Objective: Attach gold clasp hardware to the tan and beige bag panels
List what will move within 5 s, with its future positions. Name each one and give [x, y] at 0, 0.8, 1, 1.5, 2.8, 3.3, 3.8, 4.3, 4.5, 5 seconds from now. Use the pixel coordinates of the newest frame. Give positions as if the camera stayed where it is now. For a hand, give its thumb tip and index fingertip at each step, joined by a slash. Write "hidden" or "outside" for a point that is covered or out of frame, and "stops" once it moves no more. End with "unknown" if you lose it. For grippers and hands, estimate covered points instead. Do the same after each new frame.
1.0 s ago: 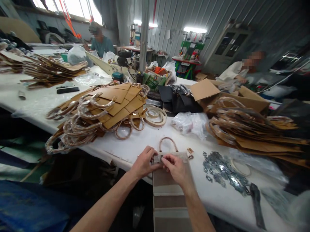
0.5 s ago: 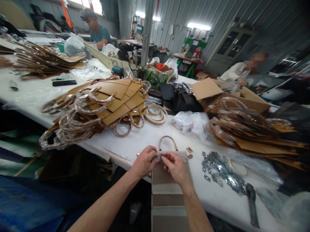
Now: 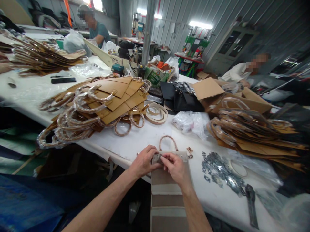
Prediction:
left hand: [160, 165]/[160, 155] [158, 162]/[159, 153] [161, 163]/[159, 152] [163, 162]/[159, 153] [185, 163]/[182, 159] [185, 163]/[182, 159] [184, 163]/[182, 160] [185, 162]/[181, 161] [184, 161]/[181, 160] [185, 166]/[181, 159]
right hand: [162, 157]/[161, 159] [162, 159]/[162, 158] [197, 157]/[195, 155] [218, 169]/[214, 167] [191, 160]/[188, 160] [190, 159]/[188, 160] [186, 158]/[187, 159] [187, 159]/[187, 160] [187, 158]/[187, 160] [190, 161]/[187, 159]

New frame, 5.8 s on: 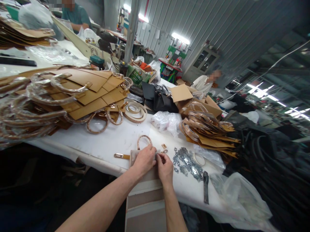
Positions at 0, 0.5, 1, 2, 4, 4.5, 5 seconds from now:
black metal hand tool: [206, 188] [206, 188] [206, 188] [199, 167] hidden [173, 149] [166, 153]
left hand: [153, 160]/[154, 155] [154, 160]/[155, 156] [153, 164]/[159, 161] [157, 163]/[158, 158] [159, 164]/[157, 153] stops
right hand: [158, 155]/[157, 155] [159, 156]/[158, 156] [163, 157]/[163, 154] [205, 160]/[198, 162] unknown

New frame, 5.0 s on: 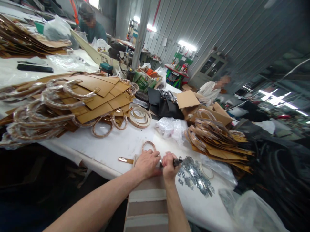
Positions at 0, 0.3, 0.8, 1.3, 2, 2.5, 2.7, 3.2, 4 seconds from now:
black metal hand tool: [171, 162] [194, 175] [167, 168] [148, 170] [149, 169] [148, 157] [154, 157] [144, 150] [149, 159]
left hand: [161, 172]/[160, 161] [160, 172]/[162, 156] [137, 171]/[141, 159] [135, 165]/[140, 159] [136, 163]/[141, 161] [137, 168]/[140, 158] [138, 170]/[139, 158] [138, 170]/[139, 159] [139, 173]/[140, 158]
right hand: [170, 152]/[169, 164] [196, 162]/[195, 175] [174, 155]/[171, 168] [156, 162]/[152, 175] [157, 163]/[154, 175] [151, 147]/[152, 160] [157, 145]/[157, 158] [145, 136]/[149, 148] [153, 148]/[153, 162]

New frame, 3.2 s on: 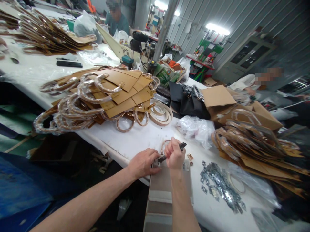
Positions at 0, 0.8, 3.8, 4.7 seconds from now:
black metal hand tool: [172, 153] [180, 164] hidden hidden
long tape strip with tan backing: hidden hidden [61, 166] [76, 186]
left hand: [159, 169]/[160, 159] [160, 173]/[162, 157] [101, 168]/[101, 173] [34, 168]/[61, 170]
right hand: [172, 137]/[175, 149] [183, 152]/[181, 167] [119, 207]/[116, 189] [94, 199]/[85, 200]

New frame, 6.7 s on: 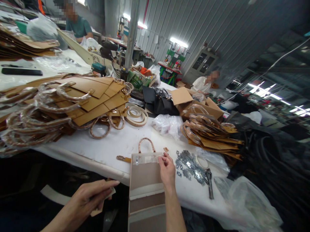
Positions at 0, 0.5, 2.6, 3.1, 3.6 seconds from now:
long tape strip with tan backing: [99, 205] [105, 198] hidden hidden [42, 198]
left hand: [109, 192]/[119, 183] [106, 187]/[114, 171] unknown
right hand: [160, 157]/[159, 158] [161, 156]/[164, 153] [142, 162]/[144, 161] [139, 160]/[140, 159] [136, 160]/[137, 160]

